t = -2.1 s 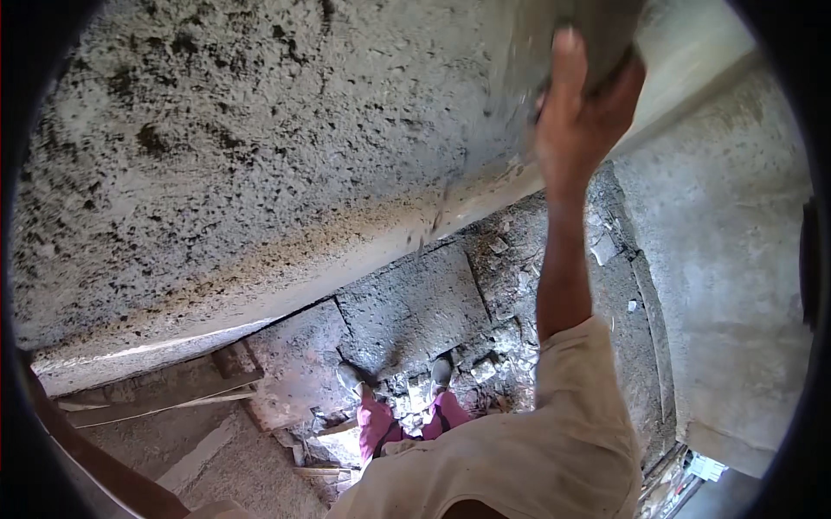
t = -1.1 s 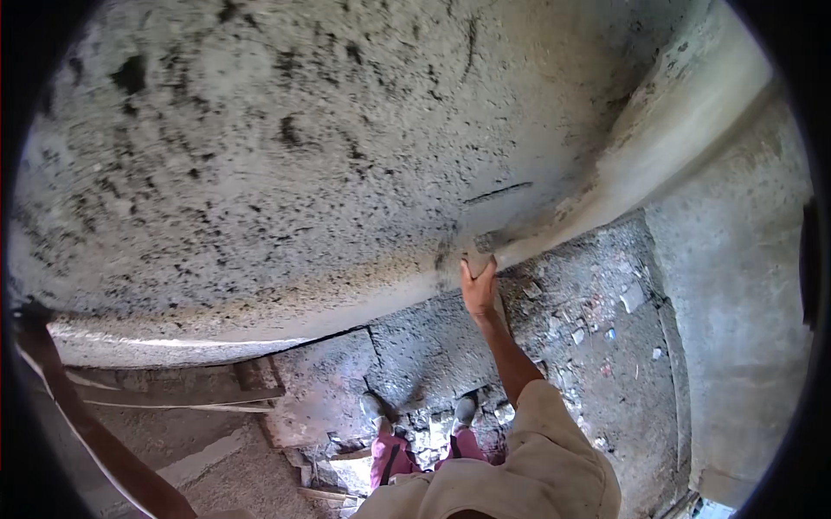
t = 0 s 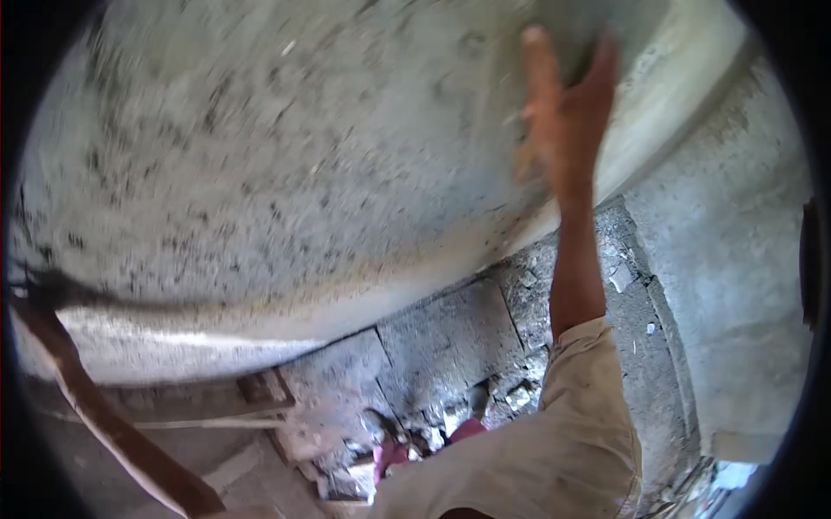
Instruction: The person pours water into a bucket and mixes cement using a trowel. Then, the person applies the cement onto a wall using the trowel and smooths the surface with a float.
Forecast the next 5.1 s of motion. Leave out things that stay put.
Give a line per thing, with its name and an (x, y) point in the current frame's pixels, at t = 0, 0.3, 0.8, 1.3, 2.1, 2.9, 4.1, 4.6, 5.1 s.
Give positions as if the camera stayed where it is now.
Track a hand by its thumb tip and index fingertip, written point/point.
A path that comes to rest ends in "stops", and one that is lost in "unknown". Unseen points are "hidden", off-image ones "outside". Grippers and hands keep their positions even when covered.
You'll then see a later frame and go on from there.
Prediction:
rectangular plastering float: (561, 52) (485, 183) (502, 190) (342, 294) (406, 241) (331, 262) (142, 302) (220, 251) (235, 318)
right hand: (522, 43)/(579, 31) (454, 231)/(486, 213) (507, 183)/(530, 180) (337, 300)/(361, 295) (391, 263)/(429, 247) (336, 265)/(380, 249) (173, 340)/(163, 323) (222, 313)/(247, 297) (239, 329)/(267, 326)

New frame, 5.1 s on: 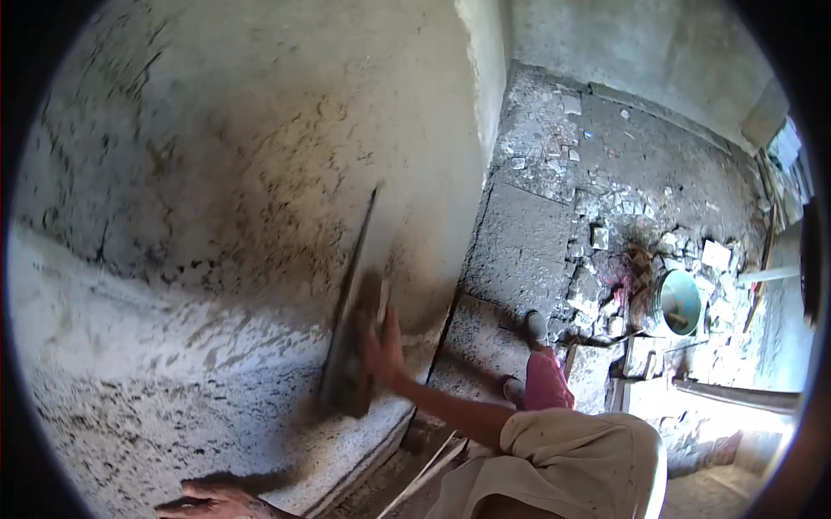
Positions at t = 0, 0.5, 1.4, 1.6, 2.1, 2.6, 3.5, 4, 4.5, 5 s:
rectangular plastering float: (361, 311) (373, 300) (444, 134) (397, 234) (406, 257) (412, 225) (384, 332) (470, 160) (455, 145) (406, 347)
right hand: (373, 314)/(393, 294) (383, 301)/(396, 287) (453, 123)/(454, 127) (403, 232)/(423, 227) (400, 243)/(409, 236) (423, 206)/(421, 211) (411, 310)/(426, 304) (466, 168)/(470, 169) (455, 145)/(460, 148) (416, 322)/(409, 329)

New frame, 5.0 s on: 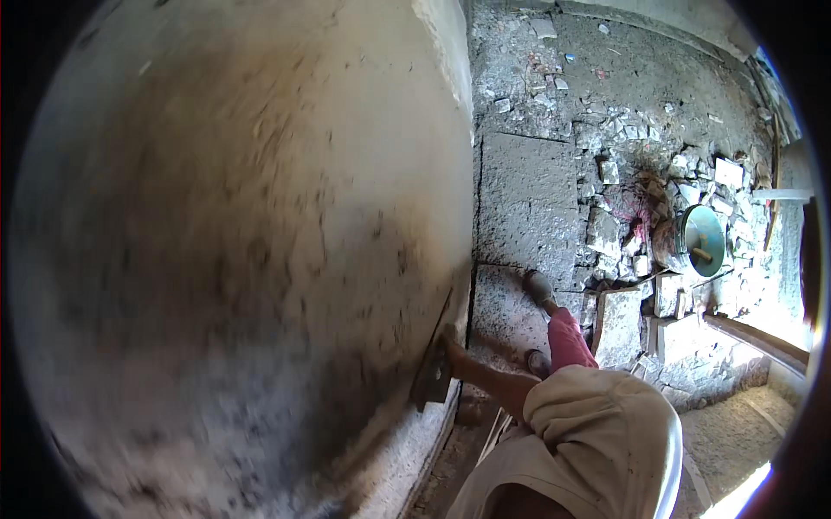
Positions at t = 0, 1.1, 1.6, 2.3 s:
rectangular plastering float: (435, 353) (672, 361) (677, 414) (653, 459)
right hand: (438, 327)/(433, 332) (661, 387)/(664, 381) (663, 436)/(666, 434) (640, 470)/(639, 472)

